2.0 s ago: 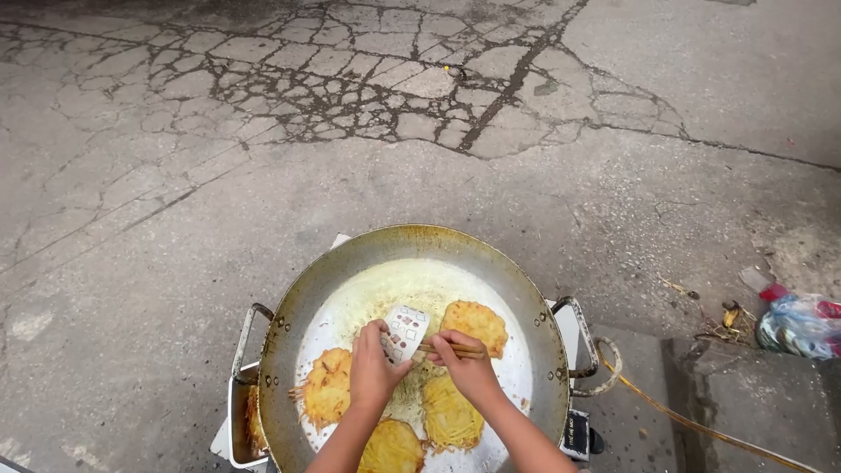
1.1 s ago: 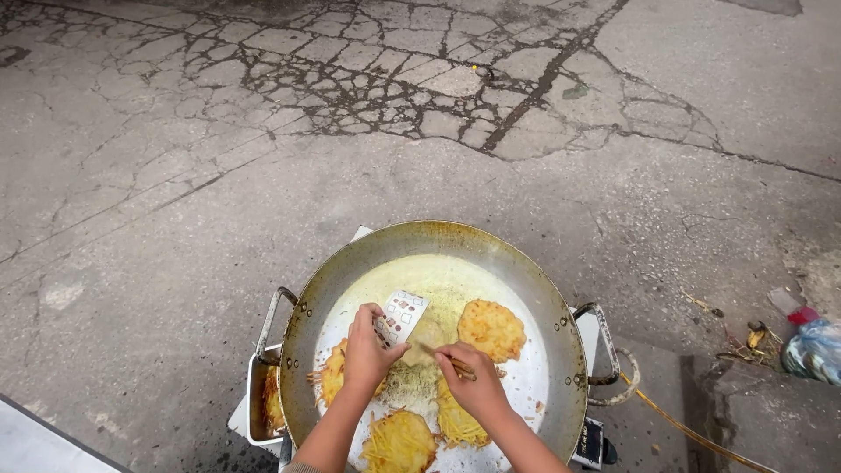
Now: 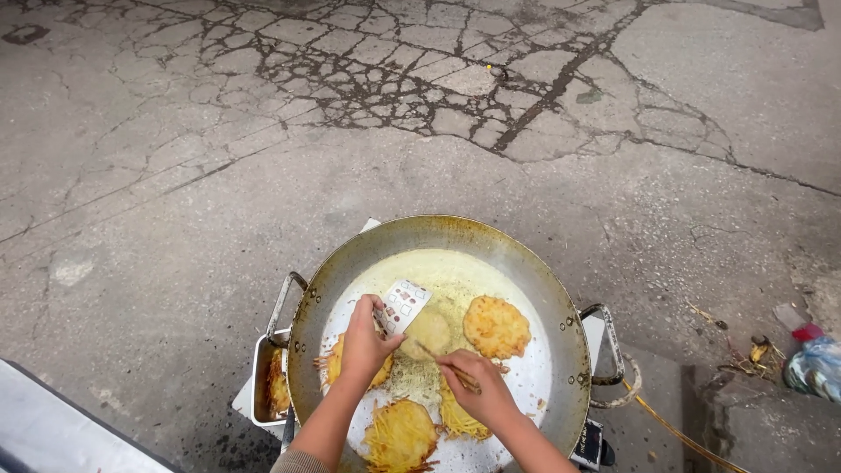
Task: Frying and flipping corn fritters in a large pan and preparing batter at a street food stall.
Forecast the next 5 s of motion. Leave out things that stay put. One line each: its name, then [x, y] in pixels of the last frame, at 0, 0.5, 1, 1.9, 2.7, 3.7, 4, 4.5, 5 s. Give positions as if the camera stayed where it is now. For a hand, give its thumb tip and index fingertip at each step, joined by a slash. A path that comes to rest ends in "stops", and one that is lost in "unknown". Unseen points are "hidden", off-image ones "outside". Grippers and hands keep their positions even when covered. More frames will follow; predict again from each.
small white patterned bowl: [402, 306] [403, 304] [401, 307] [409, 305] [407, 317] [415, 332] [399, 313] [397, 309] [401, 306]
pair of wooden chopsticks: [449, 367] [432, 357] [449, 368] [465, 358] [466, 375] [467, 377] [456, 385] [464, 381] [487, 366]
left hand: [403, 338]/[383, 312] [407, 334]/[383, 310] [406, 336]/[380, 314] [411, 335]/[385, 314] [389, 325]/[364, 310] [411, 365]/[397, 342] [395, 346]/[374, 327] [398, 340]/[374, 322] [402, 337]/[376, 319]
right hand: [441, 373]/[432, 366] [424, 355]/[418, 351] [441, 363]/[434, 360] [457, 355]/[450, 351] [467, 382]/[454, 361] [459, 374]/[450, 367] [450, 392]/[439, 380] [459, 386]/[447, 380] [476, 363]/[468, 361]

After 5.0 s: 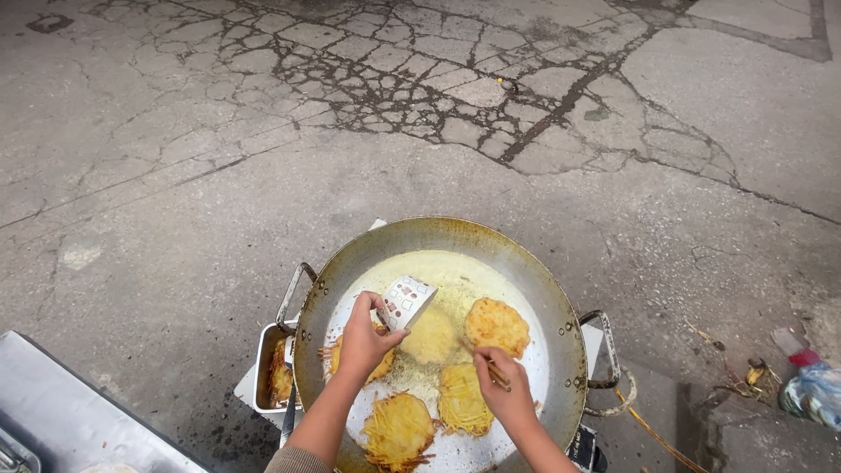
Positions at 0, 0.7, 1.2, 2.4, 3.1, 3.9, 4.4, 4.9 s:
small white patterned bowl: [406, 302] [412, 303] [409, 306] hidden hidden hidden hidden outside
pair of wooden chopsticks: [486, 365] [484, 377] [474, 357] outside outside outside outside outside
long steel ladle with black grip: hidden hidden hidden outside hidden hidden hidden [406, 436]
right hand: [475, 362]/[468, 360] [473, 374]/[465, 372] [483, 352]/[469, 346] outside outside outside unknown

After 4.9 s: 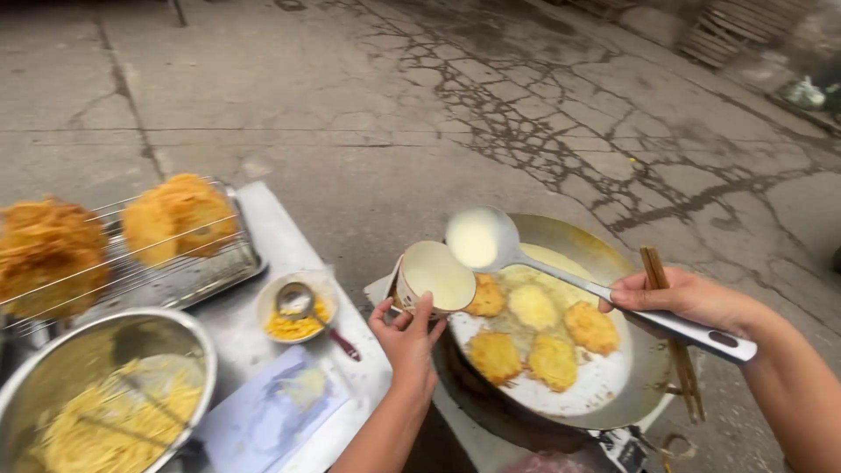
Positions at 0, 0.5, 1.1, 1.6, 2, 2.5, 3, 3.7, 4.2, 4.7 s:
small white patterned bowl: [432, 280] [467, 282] [483, 277] [451, 276] [244, 388] [271, 417] [309, 437] [290, 435] [279, 435] outside
pair of wooden chopsticks: [673, 334] [642, 365] [657, 344] [663, 321] [359, 314] outside [296, 327] [394, 323] [314, 319] [218, 354]
long steel ladle with black grip: [585, 286] [586, 331] [607, 323] [584, 298] [271, 340] outside outside stops
steel tongs with black grip: [138, 414] [138, 414] [138, 414] [138, 414] [138, 414] [138, 414] [138, 414] [138, 414] [138, 414] [152, 404]
left hand: [426, 297]/[394, 303] [466, 294]/[433, 301] [481, 288]/[449, 292] [449, 292]/[419, 302] [235, 438]/[197, 446] outside [285, 470]/outside unknown
right hand: [615, 298]/[601, 313] [595, 343]/[592, 349] [616, 331]/[612, 340] [617, 305]/[608, 322] [304, 343]/[304, 354] outside [218, 349]/[225, 349] [389, 324]/[414, 345] [246, 342]/[260, 340] [179, 429]/[183, 399]

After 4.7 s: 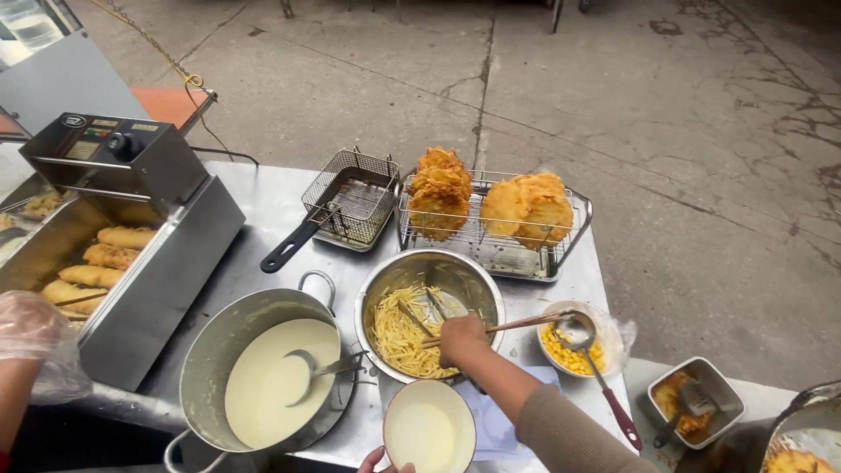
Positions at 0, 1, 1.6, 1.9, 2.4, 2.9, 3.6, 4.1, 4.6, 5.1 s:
small white patterned bowl: [428, 428] [412, 409] [420, 334] [405, 398] [416, 335] [431, 328] [243, 351] [166, 330] [173, 337] [151, 352]
pair of wooden chopsticks: [494, 328] [494, 330] [630, 373] [550, 335] [637, 342] [667, 349] [437, 310] [389, 319] [378, 350] [397, 344]
long steel ladle with black grip: [322, 372] [322, 372] [322, 372] [322, 372] [322, 372] [322, 372] [322, 372] [289, 338] [277, 377] [285, 360]
steel tongs with black grip: [436, 328] [431, 320] [501, 334] [472, 353] [514, 313] [532, 299] [478, 324] [448, 337] stops
portion of yellow potato strips: [405, 328] [398, 316] [417, 337] [406, 398] [410, 344] [435, 332] [256, 348] [183, 332] [188, 339] [158, 356]
left hand: [156, 427]/[159, 428] [396, 429]/[368, 426] [403, 362]/[375, 358] [387, 425]/[356, 413] [403, 365]/[377, 363] [411, 354]/[406, 349] [208, 400]/[179, 378] [129, 374]/[118, 369] [141, 375]/[123, 375] [138, 383]/[80, 391]
right hand: [444, 362]/[454, 341] [446, 340]/[439, 329] [538, 387]/[531, 335] [493, 366]/[491, 353] [551, 358]/[533, 321] [563, 353]/[558, 313] [372, 329]/[375, 320] [341, 358]/[336, 351] [335, 376]/[328, 377] [359, 363]/[345, 347]

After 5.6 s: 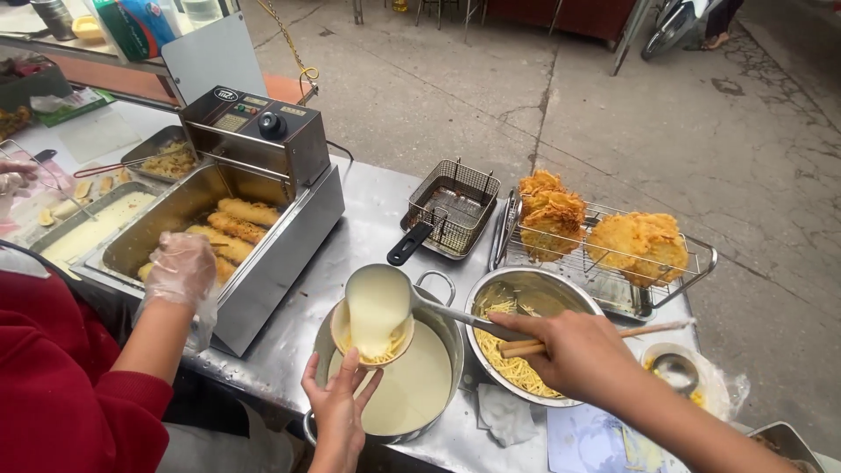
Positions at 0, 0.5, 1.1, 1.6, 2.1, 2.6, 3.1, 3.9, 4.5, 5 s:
small white patterned bowl: [372, 331] [332, 337] [506, 317] outside outside outside outside outside outside outside
pair of wooden chopsticks: [594, 336] [614, 365] outside outside outside outside outside outside outside outside
long steel ladle with black grip: [444, 311] [470, 322] [426, 384] hidden hidden hidden hidden hidden hidden hidden
portion of yellow potato strips: [374, 346] [333, 342] [505, 319] outside outside outside outside outside outside outside
left hand: [352, 352]/[315, 355] [317, 365]/[281, 370] [477, 341]/[443, 314] outside/[786, 426] outside outside outside outside outside outside
right hand: [532, 352]/[495, 317] [537, 361]/[508, 331] outside/[765, 346] outside outside outside outside outside outside outside

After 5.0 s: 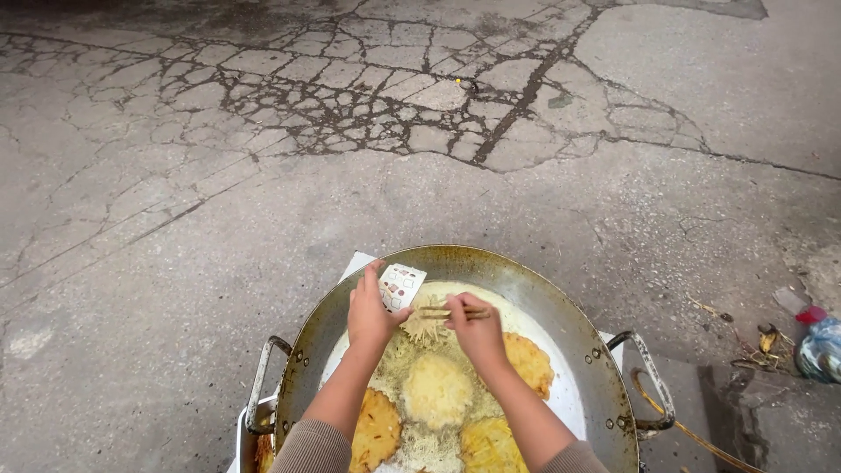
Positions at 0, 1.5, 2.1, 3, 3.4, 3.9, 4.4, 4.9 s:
pair of wooden chopsticks: [453, 313] [452, 312] [467, 325] [476, 332] [458, 329] [471, 324] [460, 331] [458, 318]
left hand: [412, 312]/[380, 262] [399, 312]/[368, 272] [399, 311]/[366, 281] [410, 322]/[390, 292] [410, 315]/[384, 290] [418, 319]/[391, 294] [412, 321]/[393, 293] [395, 308]/[367, 286]
right hand: [442, 300]/[438, 311] [447, 304]/[443, 311] [462, 314]/[457, 324] [464, 324]/[460, 338] [451, 319]/[448, 333] [464, 314]/[459, 326] [457, 322]/[452, 327] [445, 313]/[444, 321]

